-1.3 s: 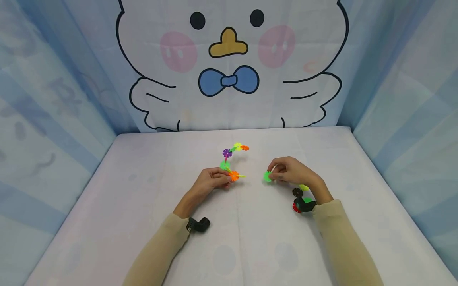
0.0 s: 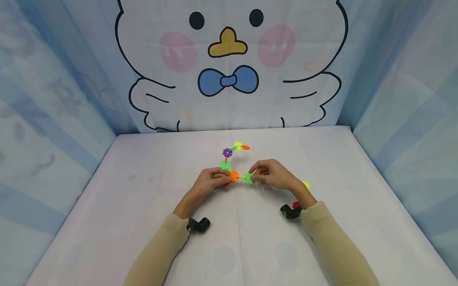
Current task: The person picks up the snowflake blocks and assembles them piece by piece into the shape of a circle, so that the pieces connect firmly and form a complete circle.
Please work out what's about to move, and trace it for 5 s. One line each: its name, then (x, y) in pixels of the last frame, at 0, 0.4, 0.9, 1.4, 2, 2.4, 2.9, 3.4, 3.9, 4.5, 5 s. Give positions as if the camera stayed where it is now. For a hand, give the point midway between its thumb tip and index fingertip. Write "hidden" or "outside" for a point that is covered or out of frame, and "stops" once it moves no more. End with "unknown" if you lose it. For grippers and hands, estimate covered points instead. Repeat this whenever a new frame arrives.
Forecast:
green snowflake block: (249, 178) (248, 177) (248, 177) (247, 178) (246, 178) (244, 182) (240, 180) (238, 182) (237, 181) (236, 180) (235, 177)
right hand: (251, 176) (251, 176) (250, 175) (249, 176) (248, 177) (247, 180) (244, 179) (241, 181) (244, 180) (275, 174) (300, 181)

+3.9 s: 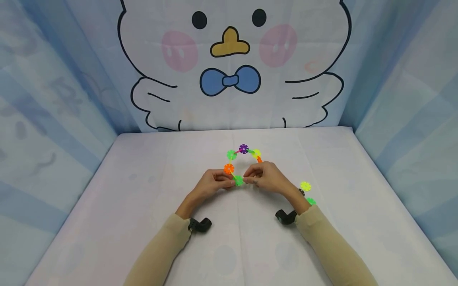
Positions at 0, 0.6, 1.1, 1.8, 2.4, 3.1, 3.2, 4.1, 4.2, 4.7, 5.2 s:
yellow snowflake block: (306, 187) (306, 187) (306, 187) (306, 186) (289, 180) (252, 175) (249, 176) (244, 176) stops
right hand: (246, 180) (277, 175) (302, 182) (307, 186) (291, 179) (255, 176) (253, 177) (248, 179) stops

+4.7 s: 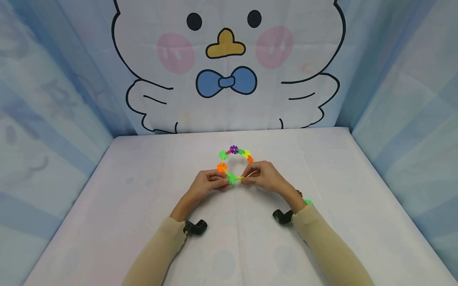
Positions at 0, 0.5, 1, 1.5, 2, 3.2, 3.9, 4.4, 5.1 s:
right hand: (244, 180) (243, 180) (243, 180) (242, 180) (242, 181) (241, 180) (282, 185) (297, 195) (295, 192)

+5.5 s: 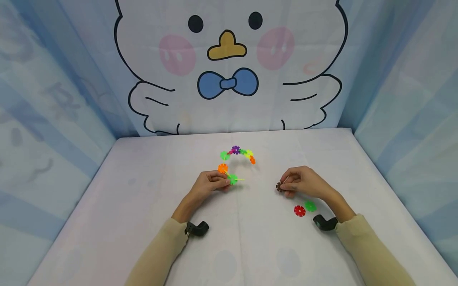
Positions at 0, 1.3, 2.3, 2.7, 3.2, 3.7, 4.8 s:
green snowflake block: (233, 180) (233, 180) (233, 180) (233, 180) (233, 180) (232, 180) (226, 172)
brown snowflake block: (280, 187) (247, 180) (247, 182) (246, 181) (246, 181) (245, 182) (236, 181)
right hand: (282, 186) (251, 179) (251, 181) (250, 181) (250, 180) (249, 181) (241, 182)

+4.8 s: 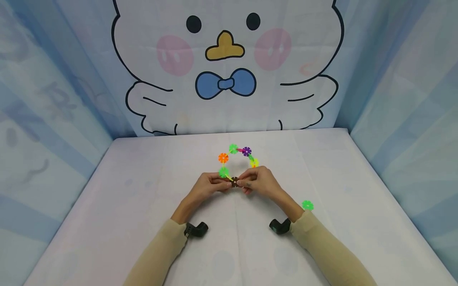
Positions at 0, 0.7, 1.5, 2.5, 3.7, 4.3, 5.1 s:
green snowflake block: (308, 206) (308, 206) (308, 206) (307, 202) (265, 185) (247, 179) (241, 179)
right hand: (239, 182) (240, 183) (294, 198) (308, 203) (268, 185) (251, 181) (246, 180)

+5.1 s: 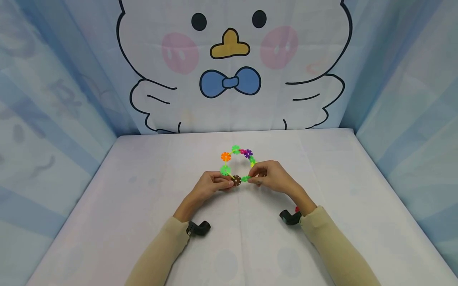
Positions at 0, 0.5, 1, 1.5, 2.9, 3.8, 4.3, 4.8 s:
right hand: (250, 180) (249, 181) (248, 181) (247, 181) (246, 182) (244, 181) (258, 184) (288, 199)

